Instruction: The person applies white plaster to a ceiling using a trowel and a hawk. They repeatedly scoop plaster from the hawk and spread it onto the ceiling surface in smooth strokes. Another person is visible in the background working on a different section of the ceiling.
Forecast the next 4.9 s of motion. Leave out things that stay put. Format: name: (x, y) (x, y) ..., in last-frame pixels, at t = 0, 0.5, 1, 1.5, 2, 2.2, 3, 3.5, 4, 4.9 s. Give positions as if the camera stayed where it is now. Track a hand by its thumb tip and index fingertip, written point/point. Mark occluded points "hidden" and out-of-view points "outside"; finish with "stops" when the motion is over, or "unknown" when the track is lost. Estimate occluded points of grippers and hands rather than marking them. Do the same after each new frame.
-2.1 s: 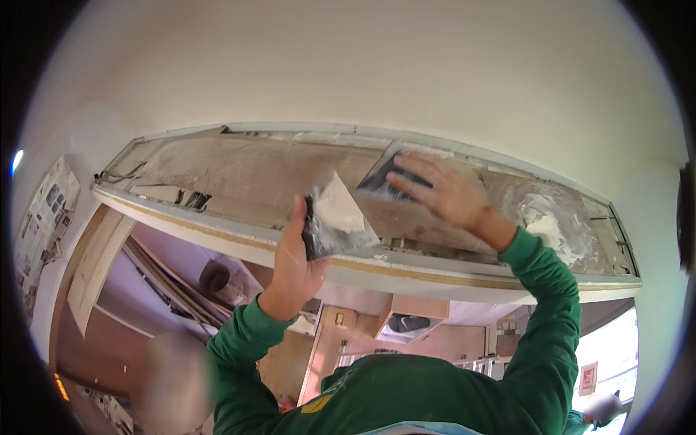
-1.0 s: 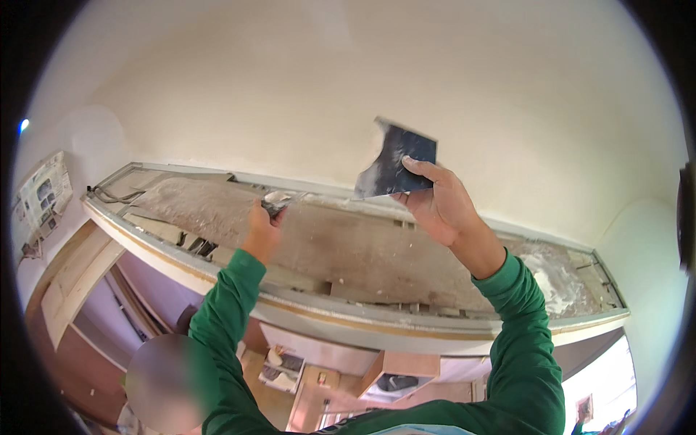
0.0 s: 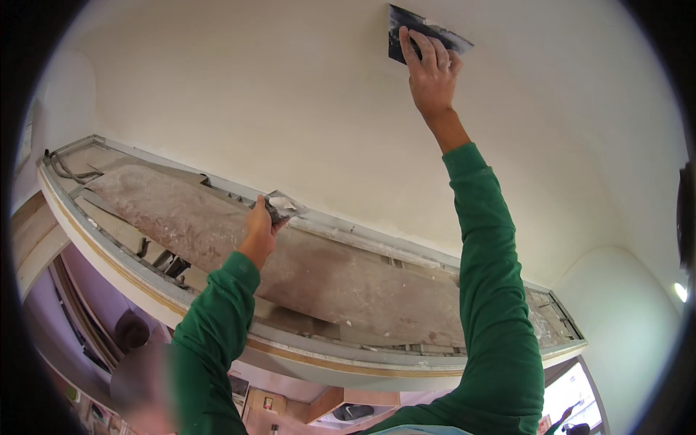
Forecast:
small steel plaster scraper: (283, 208) (282, 208) (294, 202) (369, 261) (290, 201) (290, 204) (284, 200) (287, 209) (283, 210) (327, 226)
wide dark blue plaster scraper: (422, 37) (399, 76) (394, 157) (416, 246) (412, 120) (407, 116) (407, 210) (413, 321) (445, 310) (436, 258)
left hand: (259, 195)/(274, 199) (258, 197)/(271, 200) (271, 181)/(289, 189) (342, 229)/(362, 232) (268, 185)/(279, 189) (267, 189)/(278, 192) (264, 187)/(274, 189) (270, 192)/(277, 198) (267, 193)/(272, 198) (305, 258)/(298, 216)
right hand: (419, 57)/(405, 33) (397, 92)/(386, 72) (413, 184)/(405, 153) (426, 267)/(415, 250) (435, 120)/(434, 117) (430, 117)/(431, 113) (423, 207)/(408, 202) (422, 313)/(396, 311) (450, 299)/(431, 298) (455, 254)/(448, 256)

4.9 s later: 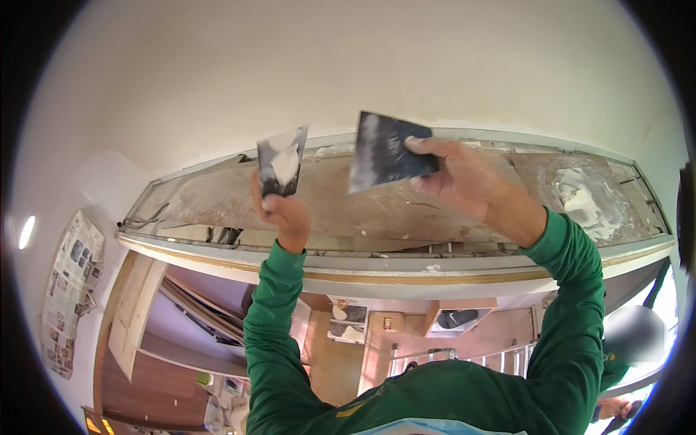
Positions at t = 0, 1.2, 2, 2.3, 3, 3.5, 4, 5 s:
small steel plaster scraper: (282, 163) (281, 144) (280, 137) (282, 137) (284, 138) (287, 139) (284, 137) (289, 134)
wide dark blue plaster scraper: (389, 151) outside outside outside (315, 20) outside outside (326, 42)
left hand: (260, 198)/(262, 165) (258, 145)/(271, 141) (254, 141)/(269, 136) (256, 140)/(272, 136) (257, 140)/(273, 136) (261, 141)/(276, 137) (257, 140)/(273, 136) (262, 132)/(281, 127)
right hand: (414, 140)/(408, 143) outside outside outside (329, 28)/(302, 21) outside outside (351, 50)/(324, 37)

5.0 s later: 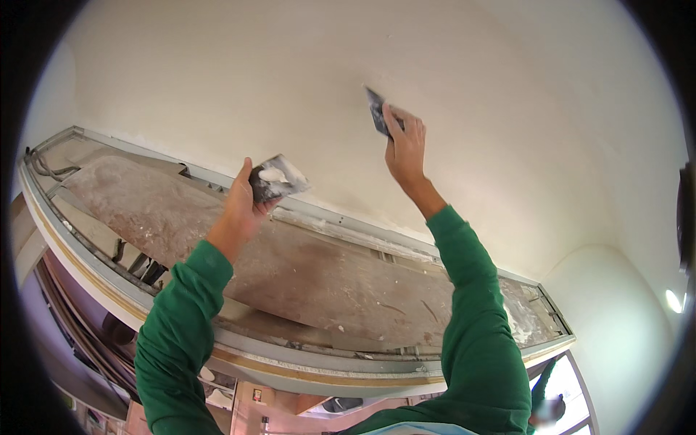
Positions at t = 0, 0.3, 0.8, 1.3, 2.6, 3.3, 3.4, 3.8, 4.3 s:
small steel plaster scraper: (277, 179) (324, 215) (316, 198) (295, 191) (300, 199) (274, 210) (269, 210) (266, 188) (429, 281)
wide dark blue plaster scraper: (381, 112) (373, 237) (388, 171) (439, 15) (368, 92) (434, 330) (495, 327) (527, 404) (516, 404)
left hand: (249, 158)/(271, 165) (303, 182)/(326, 200) (286, 168)/(313, 174) (266, 171)/(282, 176) (270, 179)/(284, 185) (255, 190)/(269, 192) (253, 186)/(265, 189) (257, 171)/(263, 177) (432, 258)/(433, 265)
right hand: (394, 134)/(386, 107) (376, 265)/(371, 226) (407, 186)/(390, 164) (433, 38)/(425, 9) (369, 110)/(363, 88) (457, 341)/(442, 321) (503, 342)/(499, 318) (530, 412)/(531, 406) (520, 411)/(519, 406)

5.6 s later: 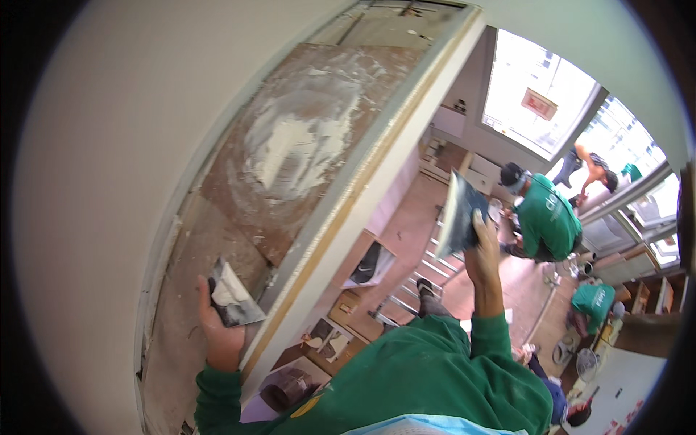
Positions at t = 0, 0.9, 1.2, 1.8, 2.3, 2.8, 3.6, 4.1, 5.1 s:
small steel plaster scraper: (232, 295) (228, 324) (237, 295) (226, 297) (242, 313) (236, 343) (248, 317) (222, 258) (287, 46)
wide dark blue plaster scraper: (462, 215) (342, 83) (350, 78) (349, 79) (386, 107) (378, 97) (376, 122) (372, 62) (329, 59)
left hand: (198, 281)/(216, 269) (200, 289)/(217, 286) (208, 273)/(224, 262) (202, 270)/(218, 263) (210, 293)/(218, 286) (209, 326)/(206, 317) (216, 298)/(233, 297) (189, 258)/(207, 249) (231, 63)/(254, 56)
right hand: (479, 211)/(468, 204) (363, 61)/(361, 75) (369, 57)/(371, 70) (367, 56)/(371, 71) (396, 46)/(401, 75) (386, 67)/(392, 84) (386, 90)/(368, 103) (389, 41)/(372, 50) (333, 40)/(327, 41)

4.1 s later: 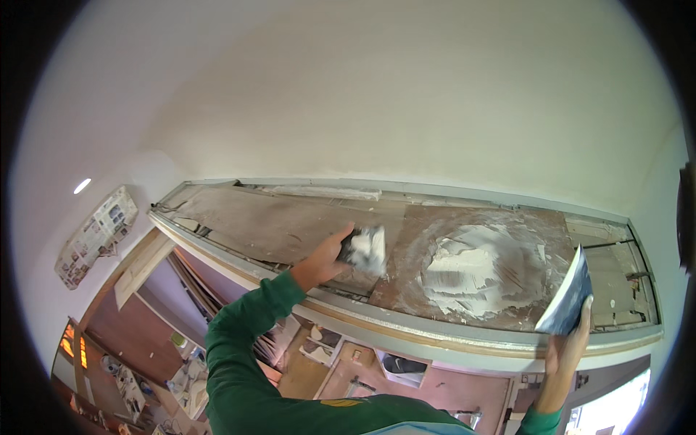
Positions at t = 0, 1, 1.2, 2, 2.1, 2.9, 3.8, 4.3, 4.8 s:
small steel plaster scraper: (364, 250) (538, 227) (520, 215) (499, 197) (504, 199) (462, 247) (433, 218) (433, 229) (460, 240)
wide dark blue plaster scraper: (568, 296) (543, 268) (583, 273) (546, 246) (536, 237) (494, 251) (489, 243) (513, 217) (501, 214)
left hand: (353, 223)/(366, 234) (500, 195)/(519, 204) (488, 180)/(513, 188) (442, 185)/(471, 198) (464, 196)/(484, 205) (448, 215)/(473, 227) (410, 204)/(421, 206) (416, 205)/(429, 211) (444, 212)/(463, 213)
right hand: (589, 298)/(579, 288) (559, 262)/(559, 255) (596, 259)/(585, 268) (570, 254)/(562, 244) (560, 244)/(551, 235) (510, 273)/(494, 257) (511, 258)/(489, 251) (525, 247)/(511, 220) (513, 254)/(507, 222)

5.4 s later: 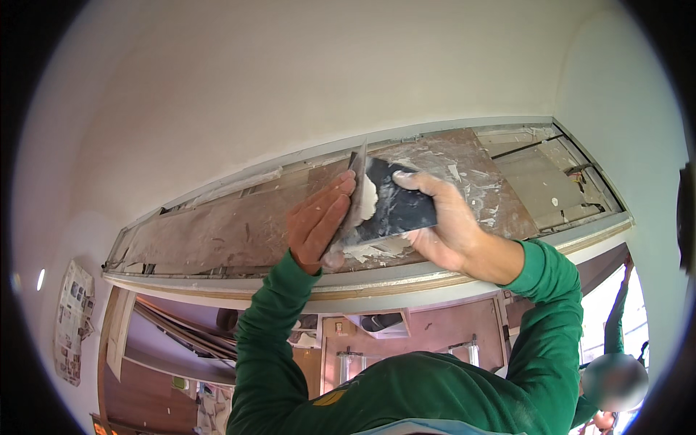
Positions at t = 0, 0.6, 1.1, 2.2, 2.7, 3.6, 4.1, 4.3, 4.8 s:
small steel plaster scraper: (353, 196) (366, 202) (376, 214) (321, 220) (338, 167) (283, 179) (284, 174) hidden hidden
wide dark blue plaster scraper: (389, 203) (399, 209) (418, 181) (383, 201) (579, 45) hidden hidden hidden hidden
left hand: (342, 229)/(340, 183) (337, 180)/(370, 185) (356, 199)/(374, 187) (308, 240)/(299, 215) (328, 172)/(326, 161) (291, 191)/(279, 183) (287, 193)/(275, 179) (284, 196)/(270, 185) (283, 195)/(271, 185)
right hand: (406, 176)/(389, 177) (412, 227)/(385, 208) (431, 220)/(405, 183) (417, 174)/(390, 190) (579, 49)/(568, 43) unknown

